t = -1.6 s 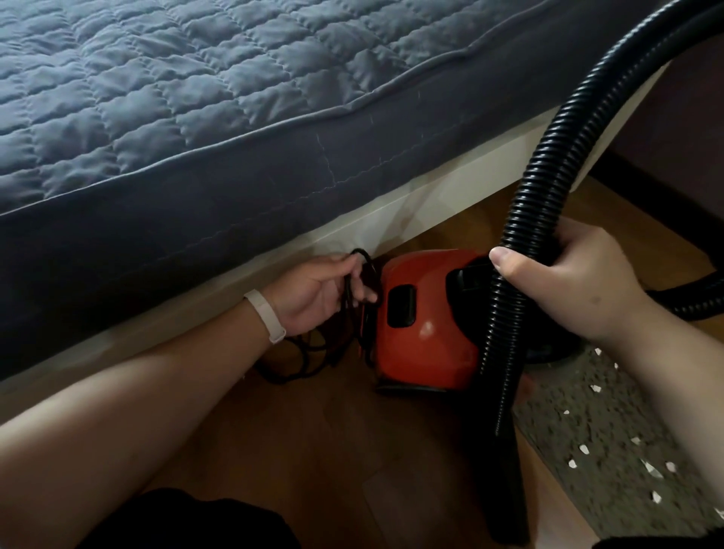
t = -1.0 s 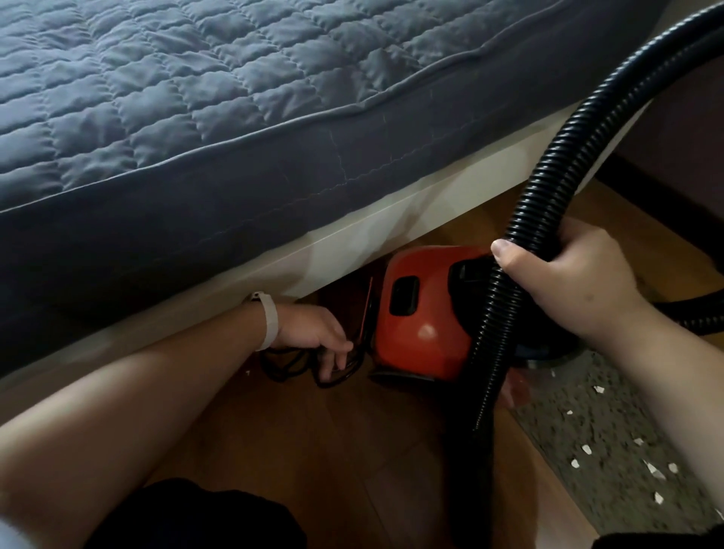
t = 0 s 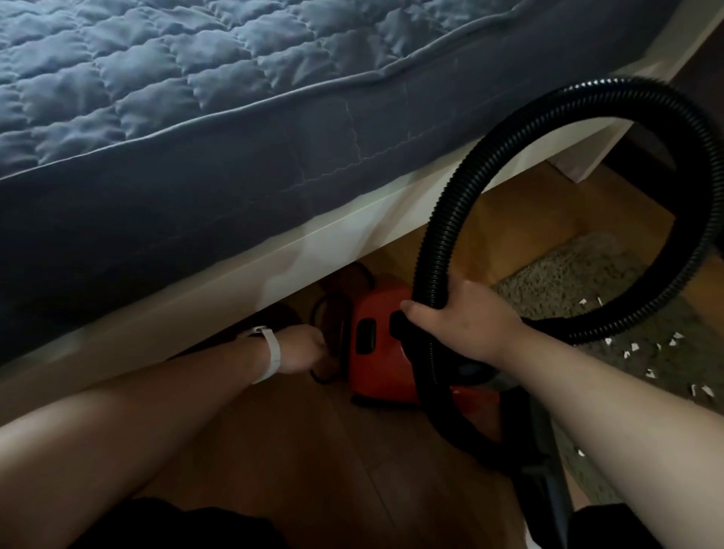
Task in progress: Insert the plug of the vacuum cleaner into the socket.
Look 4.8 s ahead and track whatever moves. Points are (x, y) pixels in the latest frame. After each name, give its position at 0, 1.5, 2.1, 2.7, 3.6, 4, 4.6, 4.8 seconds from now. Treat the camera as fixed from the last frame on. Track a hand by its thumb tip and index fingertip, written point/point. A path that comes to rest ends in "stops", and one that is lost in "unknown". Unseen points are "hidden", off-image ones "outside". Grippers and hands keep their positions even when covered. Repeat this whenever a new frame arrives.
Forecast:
red and black vacuum cleaner body: (409, 351) (430, 359) (470, 349) stops
black power plug with cord: (320, 357) (337, 274) (477, 164) outside hidden hidden hidden hidden
black vacuum nozzle with ribbed hose: (532, 464) (561, 485) (556, 478) stops
left hand: (325, 352)/(324, 359) (351, 274)/(340, 283) (509, 193)/(470, 196) (448, 272)/(401, 302) unknown
right hand: (398, 300)/(429, 312) (425, 328)/(440, 326) (427, 246)/(430, 225) outside outside unknown

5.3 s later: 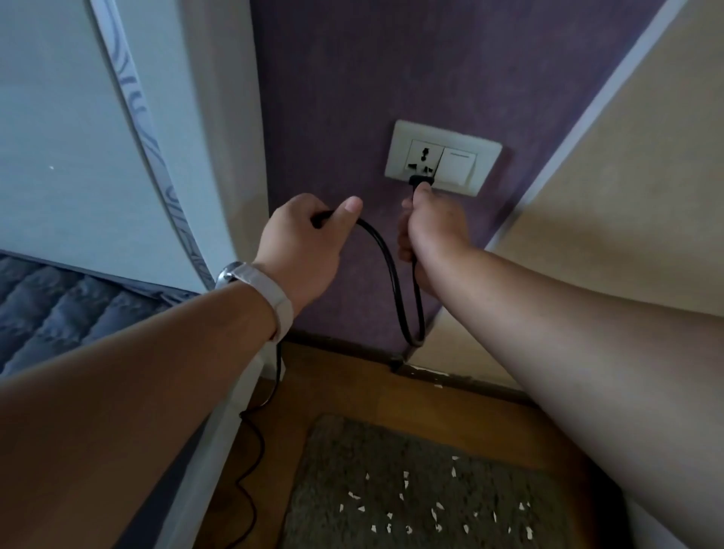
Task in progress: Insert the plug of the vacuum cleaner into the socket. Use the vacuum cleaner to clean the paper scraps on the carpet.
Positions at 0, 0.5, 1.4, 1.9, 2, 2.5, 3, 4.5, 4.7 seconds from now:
black power plug with cord: (421, 182) (415, 162) (428, 218) hidden hidden hidden hidden hidden hidden
black vacuum nozzle with ribbed hose: outside outside outside outside outside outside outside outside (438, 544)
left hand: (353, 191)/(333, 229) (353, 219)/(335, 253) (334, 463)/(310, 393) outside outside outside outside outside outside
right hand: (419, 189)/(400, 206) (424, 190)/(408, 177) (406, 408)/(408, 357) outside outside outside outside outside outside

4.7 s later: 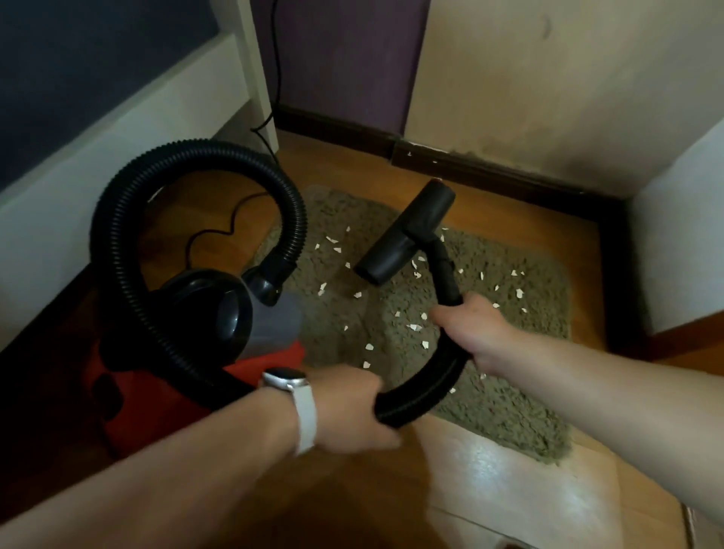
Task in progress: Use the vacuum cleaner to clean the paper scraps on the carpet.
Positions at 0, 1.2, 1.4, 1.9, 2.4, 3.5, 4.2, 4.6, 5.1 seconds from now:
black vacuum nozzle with ribbed hose: (407, 232) (371, 279) (367, 285) (361, 244) (318, 313) (329, 447) (159, 398) (161, 162) outside
left hand: (400, 434)/(373, 412) (429, 415)/(388, 378) (311, 315)/(289, 297) (204, 245)/(176, 219) (226, 81)/(283, 129) (402, 365)/(389, 365) (368, 351)/(351, 344) (335, 215)/(340, 180) (515, 239)/(512, 198)
right hand: (430, 312)/(439, 311) (487, 314)/(489, 298) (481, 318)/(487, 308) (457, 304)/(467, 300) (434, 354)/(412, 337) (392, 288)/(349, 263) (397, 323)/(397, 285) (392, 240)/(410, 212) outside

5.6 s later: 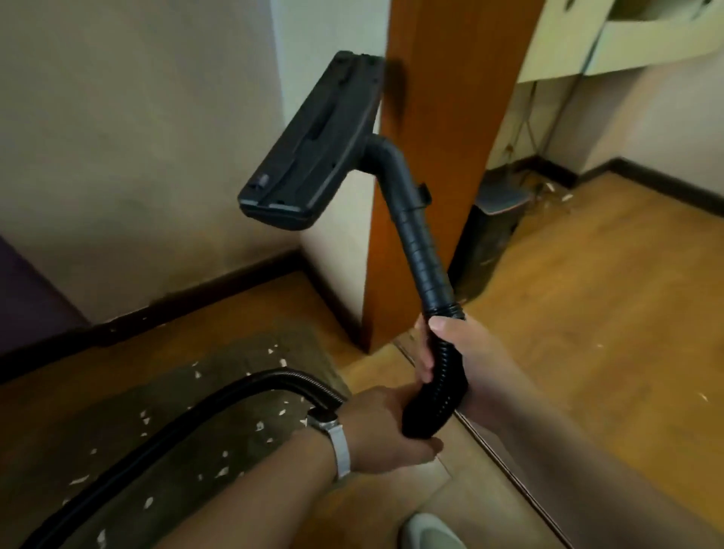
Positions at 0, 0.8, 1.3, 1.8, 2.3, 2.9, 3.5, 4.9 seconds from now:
black vacuum nozzle with ribbed hose: (319, 141) (637, 334) (504, 326) (364, 364) (293, 376) (205, 397) (102, 454) (61, 456)
left hand: (445, 443)/(437, 413) (375, 435)/(357, 414) (370, 516)/(384, 475) (335, 540)/(325, 498) (352, 490)/(330, 473) (267, 472)/(248, 463) outside (83, 523)/(28, 461)
right hand: (421, 329)/(415, 329) (503, 374)/(505, 371) (497, 422)/(507, 411) (474, 456)/(461, 436) (392, 400)/(392, 388) (308, 385)/(302, 381) (242, 417)/(235, 411) (210, 418)/(206, 405)

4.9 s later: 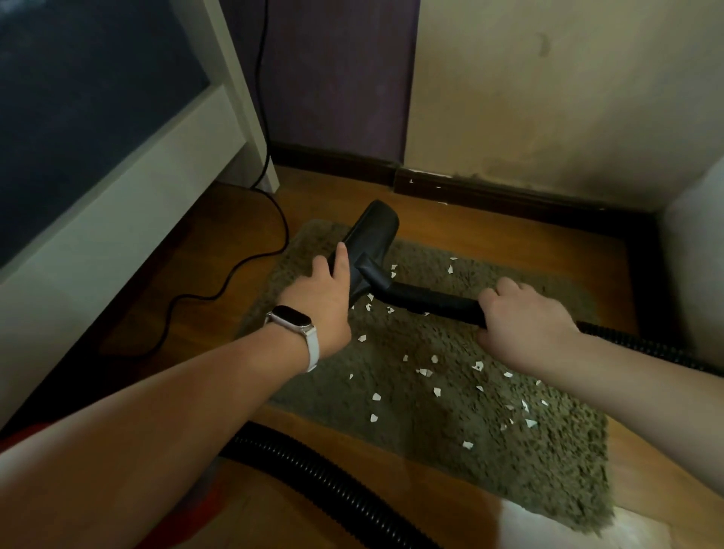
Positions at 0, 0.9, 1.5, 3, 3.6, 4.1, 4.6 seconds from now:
black vacuum nozzle with ribbed hose: (362, 255) (367, 279) (373, 293) (182, 344) (168, 347) (147, 350) (191, 330)
left hand: (343, 320)/(345, 240) (394, 319)/(361, 275) (399, 339)/(364, 287) outside outside/(2, 453) outside/(1, 453) (118, 406)/(101, 368)
right hand: (480, 328)/(482, 311) (470, 337)/(467, 329) (471, 355)/(476, 339) (289, 366)/(296, 349) (275, 367)/(282, 351) (259, 366)/(266, 348) (305, 354)/(312, 335)

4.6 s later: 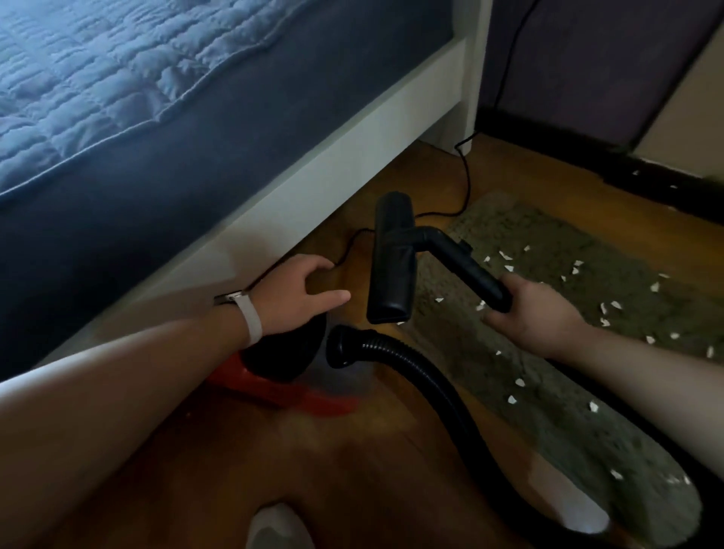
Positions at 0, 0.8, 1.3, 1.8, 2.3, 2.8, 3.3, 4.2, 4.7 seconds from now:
black vacuum nozzle with ribbed hose: (394, 257) (572, 233) (607, 215) (574, 286) (575, 237) (568, 274) (546, 264) (453, 272) (432, 277)
left hand: (347, 293)/(334, 262) (573, 307)/(540, 265) unknown
right hand: (485, 311)/(495, 298) (655, 327)/(669, 318) (685, 308)/(701, 298) (680, 369)/(692, 351) (638, 322)/(652, 319) (660, 367)/(675, 357) (622, 365)/(635, 358) (507, 340)/(520, 336) (492, 333)/(500, 328)

